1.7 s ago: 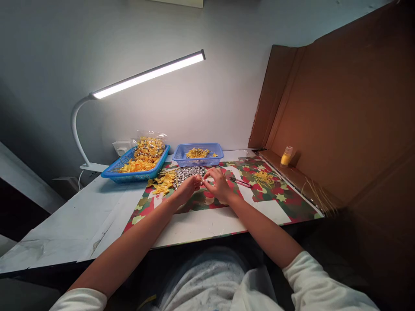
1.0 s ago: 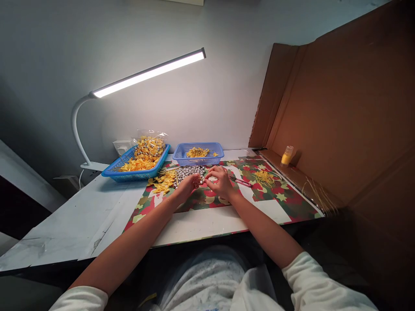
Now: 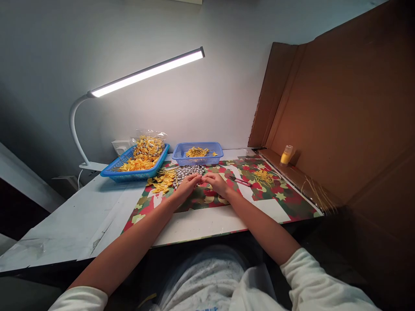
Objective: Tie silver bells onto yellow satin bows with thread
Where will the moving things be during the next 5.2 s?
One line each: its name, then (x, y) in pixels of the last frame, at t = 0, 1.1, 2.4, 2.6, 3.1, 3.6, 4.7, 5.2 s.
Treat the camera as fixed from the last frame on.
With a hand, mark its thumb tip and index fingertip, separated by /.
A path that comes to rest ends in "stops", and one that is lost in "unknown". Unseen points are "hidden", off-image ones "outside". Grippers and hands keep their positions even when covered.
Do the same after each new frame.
left hand: (203, 176)/(201, 183) (199, 175)/(192, 183) (192, 173)/(187, 180) (192, 173)/(186, 180) (191, 172)/(187, 180) (190, 172)/(186, 179) (184, 170)/(180, 177) (196, 171)/(191, 179)
right hand: (202, 178)/(202, 184) (205, 180)/(207, 187) (206, 182)/(207, 188) (206, 181)/(207, 188) (207, 183)/(208, 189) (207, 184)/(209, 189) (210, 180)/(211, 185) (197, 182)/(197, 183)

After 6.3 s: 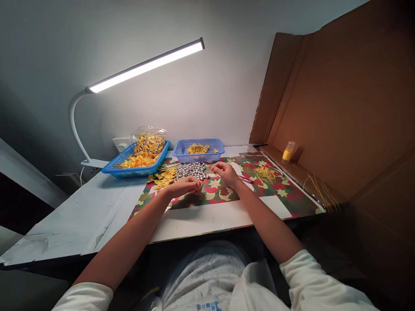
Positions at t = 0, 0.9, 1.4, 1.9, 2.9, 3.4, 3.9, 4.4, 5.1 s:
red thread snips: (245, 180) (245, 180) (240, 176) (211, 173) (211, 174) (224, 173) (231, 176) stops
yellow thread with needle: (207, 175) (219, 176) (213, 178) (204, 175) (205, 175) (188, 155) (208, 170) (223, 182) (222, 181)
small bunch of silver bells: (202, 182) (210, 176) (210, 177) (203, 177) (205, 175) hidden hidden hidden hidden
left hand: (200, 189)/(192, 192) (204, 175)/(202, 180) (205, 174)/(204, 178) (203, 171)/(203, 176) (205, 173)/(204, 179) (186, 153)/(186, 156) (231, 190)/(229, 197) (235, 227)/(238, 228) (168, 187)/(164, 193)
right hand: (212, 167)/(212, 171) (231, 178)/(236, 174) (236, 179)/(241, 178) (208, 171)/(209, 178) (207, 171)/(210, 180) (222, 173)/(225, 172) (206, 168)/(206, 182) (228, 161)/(230, 161) (220, 158)/(221, 162)

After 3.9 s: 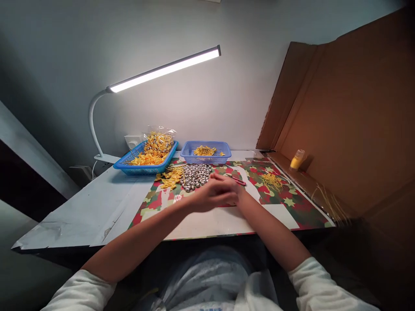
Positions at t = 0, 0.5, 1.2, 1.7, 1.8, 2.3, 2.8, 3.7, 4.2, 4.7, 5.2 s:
yellow satin bow: hidden hidden (172, 182) (199, 170) (206, 170) (208, 173) (203, 173) (210, 181) (204, 177) stops
yellow thread with needle: (215, 173) (229, 186) (228, 185) (219, 183) (217, 184) (214, 176) (214, 171) (219, 173) (213, 179) stops
left hand: (238, 195)/(235, 202) (240, 233)/(243, 234) (175, 187)/(170, 192) (195, 169)/(192, 171) (203, 169)/(200, 172) (208, 176)/(205, 173) (203, 176)/(198, 174) (211, 186)/(212, 180) (205, 177)/(206, 170) stops
right hand: (213, 170)/(212, 185) (234, 165)/(237, 165) (227, 162)/(228, 166) (217, 171)/(215, 173) (215, 172)/(212, 173) (213, 172)/(213, 175) (218, 168)/(217, 171) (219, 166)/(220, 170) (213, 178)/(213, 182) stops

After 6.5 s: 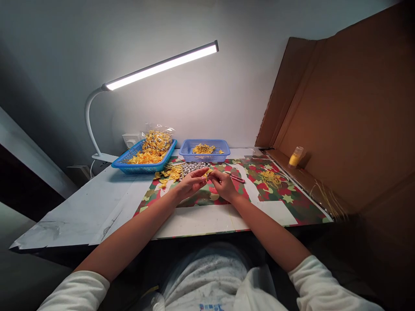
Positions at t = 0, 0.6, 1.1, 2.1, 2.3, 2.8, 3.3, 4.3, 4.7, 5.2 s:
yellow satin bow: (207, 174) (209, 173) (208, 174) (210, 180) (209, 182) stops
yellow thread with needle: (210, 176) (210, 176) (209, 173) (231, 165) (225, 162) (206, 179) (206, 173) stops
left hand: (206, 180)/(207, 170) (208, 179)/(208, 170) (210, 179)/(210, 170) (208, 183)/(211, 176) (200, 184)/(203, 180) (198, 184)/(198, 184) (202, 171)/(202, 176) (204, 173)/(206, 174) stops
right hand: (211, 178)/(209, 181) (210, 177)/(209, 181) (210, 177)/(208, 176) (263, 135)/(261, 137) (238, 144)/(236, 145) (209, 175)/(208, 177) (206, 174)/(209, 178) (205, 174)/(207, 178) (207, 172)/(206, 174) (204, 176)/(204, 179)

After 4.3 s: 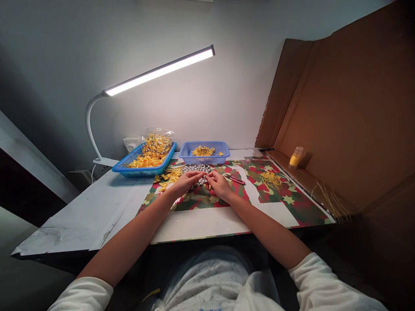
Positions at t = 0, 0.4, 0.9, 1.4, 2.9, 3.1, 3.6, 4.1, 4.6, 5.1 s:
yellow satin bow: (209, 185) (208, 185) (208, 186) (211, 184) (211, 176) (209, 177) stops
yellow thread with needle: (206, 175) (205, 175) (207, 176) (221, 169) (215, 183) (213, 189) stops
left hand: (204, 175)/(206, 176) (204, 176)/(204, 176) (205, 175)/(206, 175) (209, 188)/(209, 186) (209, 178)/(206, 172) (210, 179)/(205, 177) (211, 180)/(204, 181) (211, 181)/(204, 182) (210, 181)/(205, 182) (207, 181)/(206, 182)
right hand: (205, 176)/(207, 180) (207, 174)/(206, 177) (204, 179)/(203, 182) (233, 148)/(226, 153) (216, 173)/(221, 181) (214, 178)/(219, 186) (213, 178)/(215, 187) (213, 179)/(215, 188) (212, 180)/(215, 189) (212, 179)/(211, 187)

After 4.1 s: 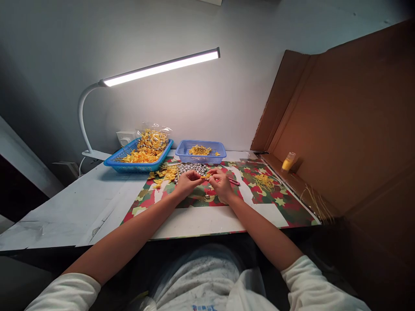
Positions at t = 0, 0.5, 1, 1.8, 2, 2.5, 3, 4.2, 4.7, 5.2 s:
right hand: (210, 178)/(211, 187) (209, 180)/(211, 189) (208, 179)/(207, 187) (207, 181)/(203, 185) (206, 181)/(202, 184) (206, 184)/(203, 186) (210, 176)/(208, 175) (209, 178)/(211, 183) (209, 177)/(213, 184) (209, 178)/(214, 185)

